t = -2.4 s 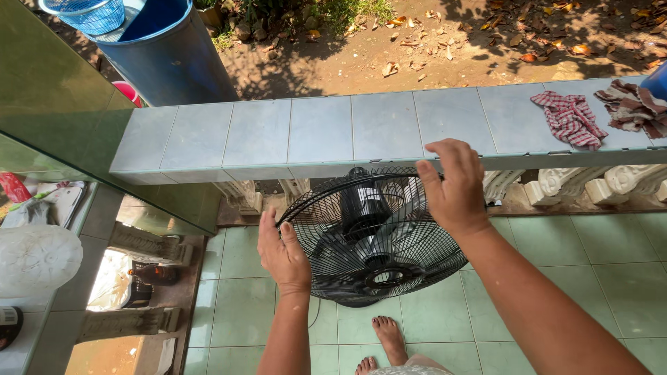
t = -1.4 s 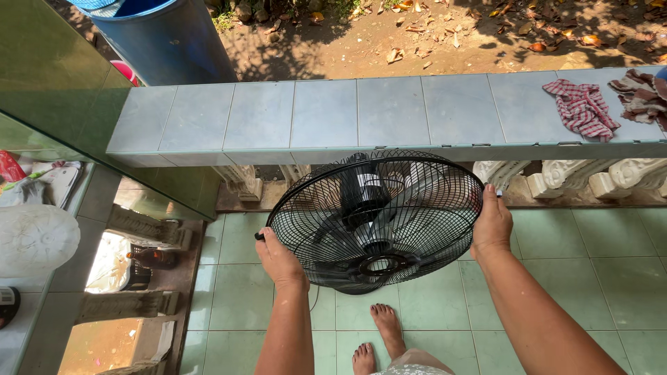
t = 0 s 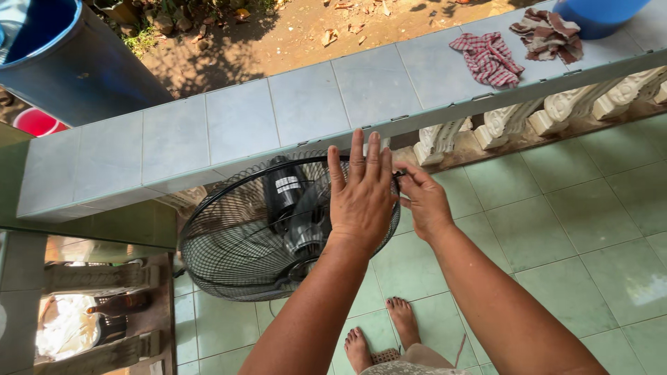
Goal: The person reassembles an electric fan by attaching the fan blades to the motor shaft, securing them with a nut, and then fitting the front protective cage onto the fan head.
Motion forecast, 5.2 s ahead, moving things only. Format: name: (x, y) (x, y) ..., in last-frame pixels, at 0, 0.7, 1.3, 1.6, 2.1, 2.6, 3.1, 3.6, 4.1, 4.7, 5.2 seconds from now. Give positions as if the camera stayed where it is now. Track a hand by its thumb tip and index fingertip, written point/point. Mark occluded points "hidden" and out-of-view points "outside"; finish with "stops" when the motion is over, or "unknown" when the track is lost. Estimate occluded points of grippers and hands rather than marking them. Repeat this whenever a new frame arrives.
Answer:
left hand: (394, 192)/(383, 148) (374, 176)/(375, 169) (374, 177)/(377, 172) (375, 179)/(376, 173) (378, 177)/(378, 174) (378, 178)/(379, 175) (379, 178)/(378, 176) (378, 180)/(377, 179) (385, 176)/(383, 171) (388, 204)/(368, 177) (385, 219)/(364, 153)
right hand: (402, 178)/(397, 167) (394, 180)/(389, 177) (392, 182)/(388, 179) (390, 180)/(396, 181) (388, 181)/(384, 169) (390, 178)/(384, 165) (387, 179)/(389, 180) (384, 188)/(383, 181) (393, 174)/(383, 177) (397, 178)/(385, 182) (402, 177)/(364, 182)

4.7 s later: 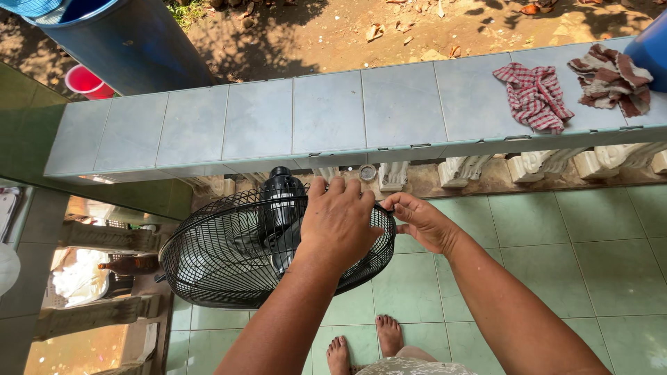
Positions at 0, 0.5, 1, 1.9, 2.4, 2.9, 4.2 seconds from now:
black electric fan with wire cage: (277, 247) (280, 248) (281, 242) (278, 243) (275, 249) (241, 260) (240, 256)
left hand: (378, 235)/(363, 204) (370, 252)/(360, 182) (330, 265)/(343, 180) (331, 262)/(344, 180) (349, 246)/(328, 179) (219, 231)/(192, 207) (189, 267)/(206, 253)
right hand: (397, 207)/(385, 206) (398, 209)/(364, 202) (401, 205)/(360, 204) (390, 202)/(361, 202) (343, 207)/(335, 175) (244, 273)/(225, 208) (207, 295)/(175, 240)

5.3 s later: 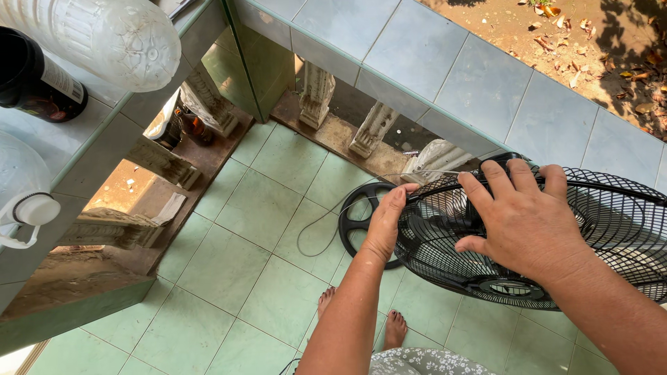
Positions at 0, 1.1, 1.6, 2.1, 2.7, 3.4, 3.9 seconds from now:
black electric fan with wire cage: (534, 236) (541, 237) (542, 237) (542, 236) (549, 236) (559, 237) (557, 237)

